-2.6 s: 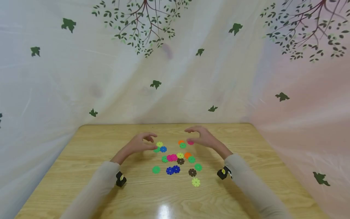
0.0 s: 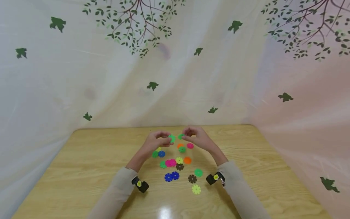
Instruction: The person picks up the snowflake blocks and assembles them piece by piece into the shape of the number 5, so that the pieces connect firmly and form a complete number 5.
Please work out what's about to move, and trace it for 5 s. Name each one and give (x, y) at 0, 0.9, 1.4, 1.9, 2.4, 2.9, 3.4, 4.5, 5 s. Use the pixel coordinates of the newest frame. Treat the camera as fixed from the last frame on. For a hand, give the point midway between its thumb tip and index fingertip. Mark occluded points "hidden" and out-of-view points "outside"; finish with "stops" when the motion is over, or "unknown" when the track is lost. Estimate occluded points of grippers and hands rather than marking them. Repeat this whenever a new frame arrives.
green snowflake block: (172, 139) (172, 138) (171, 138) (171, 139) (165, 135) (165, 135) (165, 135) (163, 133) (162, 132)
green snowflake block: (181, 136) (175, 137) (175, 137) (175, 138) (169, 134) (170, 134) (170, 134) (169, 133) (168, 132)
yellow snowflake block: (196, 190) (196, 190) (196, 190) (196, 190) (196, 190) (196, 190) (186, 174) (176, 131) (175, 130)
brown snowflake block: (192, 179) (192, 179) (192, 179) (192, 179) (192, 179) (192, 179) (188, 166) (187, 158) (187, 158)
left hand: (172, 138) (171, 136) (171, 137) (171, 138) (165, 134) (165, 133) (164, 133) stops
right hand: (182, 136) (178, 135) (178, 136) (177, 137) (176, 144) (188, 184) (186, 175) (177, 130) (177, 129)

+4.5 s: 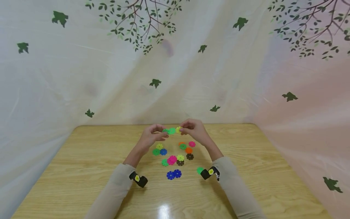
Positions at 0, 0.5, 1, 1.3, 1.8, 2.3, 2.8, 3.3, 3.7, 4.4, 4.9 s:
green snowflake block: (166, 131) (165, 131) (164, 130) (164, 129) (163, 128) (163, 130) (163, 132) (162, 132) (162, 131) (161, 133) (159, 134)
green snowflake block: (172, 131) (171, 130) (170, 130) (170, 130) (169, 130) (170, 131) (169, 132) (169, 132) (168, 131) (167, 133) (163, 132)
yellow snowflake block: (179, 130) (178, 128) (176, 130) (176, 130) (175, 130) (175, 130) (175, 131) (174, 131) (173, 130) (172, 131) (170, 131)

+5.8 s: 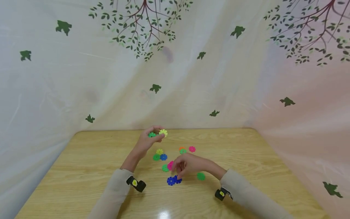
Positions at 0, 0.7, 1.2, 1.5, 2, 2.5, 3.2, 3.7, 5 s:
yellow snowflake block: (163, 133) (164, 134) (164, 136) (166, 137) (166, 137) (166, 138) (167, 139) (167, 140) (162, 135)
dark blue snowflake block: (178, 179) (177, 174) (176, 140) (174, 136) (173, 135) (174, 137) (174, 139) (174, 140) (168, 136)
left hand: (165, 133) (166, 133) (167, 134) (168, 136) (168, 137) (169, 137) (170, 140) (171, 140) (165, 136)
right hand: (176, 175) (177, 173) (176, 139) (175, 136) (174, 135) (174, 137) (174, 140) (174, 140) (169, 178)

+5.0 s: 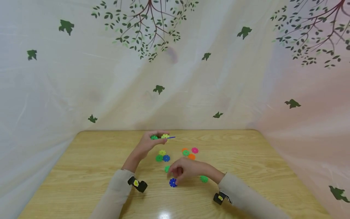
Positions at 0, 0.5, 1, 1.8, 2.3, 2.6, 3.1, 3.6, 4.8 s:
dark blue snowflake block: (173, 182) (174, 182) (175, 180) (180, 139) (178, 136) stops
right hand: (173, 180) (175, 183) (174, 181) (180, 138) (178, 135) stops

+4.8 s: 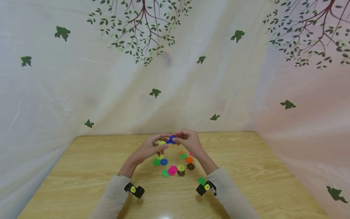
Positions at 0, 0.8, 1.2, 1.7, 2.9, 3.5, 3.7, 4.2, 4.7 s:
green snowflake block: hidden (149, 152) (148, 151) (148, 152) (150, 155) (151, 158) (151, 159) (153, 156) (152, 152)
yellow snowflake block: (161, 144) (156, 144) (155, 142) (154, 142) (156, 145) (157, 147) (157, 148) (157, 144) (154, 141)
dark blue snowflake block: (167, 142) (160, 137) (158, 136) hidden (158, 139) (160, 142) hidden hidden hidden
dark blue snowflake block: (172, 140) (163, 131) (160, 130) (159, 131) (160, 134) (162, 135) (162, 136) (160, 133) (154, 129)
green snowflake block: (202, 181) (202, 181) (202, 181) (201, 181) (184, 145) (174, 135) (174, 135) (172, 137) (164, 146)
left hand: (170, 141) (161, 131) (159, 130) (159, 131) (160, 133) (162, 135) (162, 135) (160, 130) (154, 127)
right hand: (173, 137) (177, 154) (190, 172) (201, 181) (183, 144) (175, 135) (175, 135) (173, 138) (167, 147)

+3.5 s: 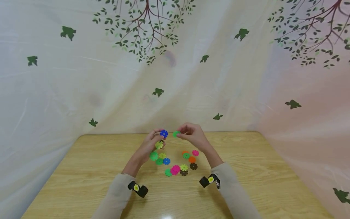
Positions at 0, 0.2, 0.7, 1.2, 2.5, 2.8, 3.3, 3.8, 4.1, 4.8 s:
green snowflake block: (154, 156) (154, 157) (155, 154) (154, 150) stops
yellow snowflake block: (159, 145) (159, 146) (159, 142) (157, 139) stops
dark blue snowflake block: (164, 134) (164, 134) (162, 131) (157, 127) (158, 128) (158, 127) stops
green snowflake block: (176, 134) (176, 134) (174, 135) (167, 144) (160, 151) stops
left hand: (164, 133) (165, 133) (162, 129) (157, 125) (159, 126) stops
right hand: (177, 134) (178, 133) (175, 136) (169, 145) (162, 151) stops

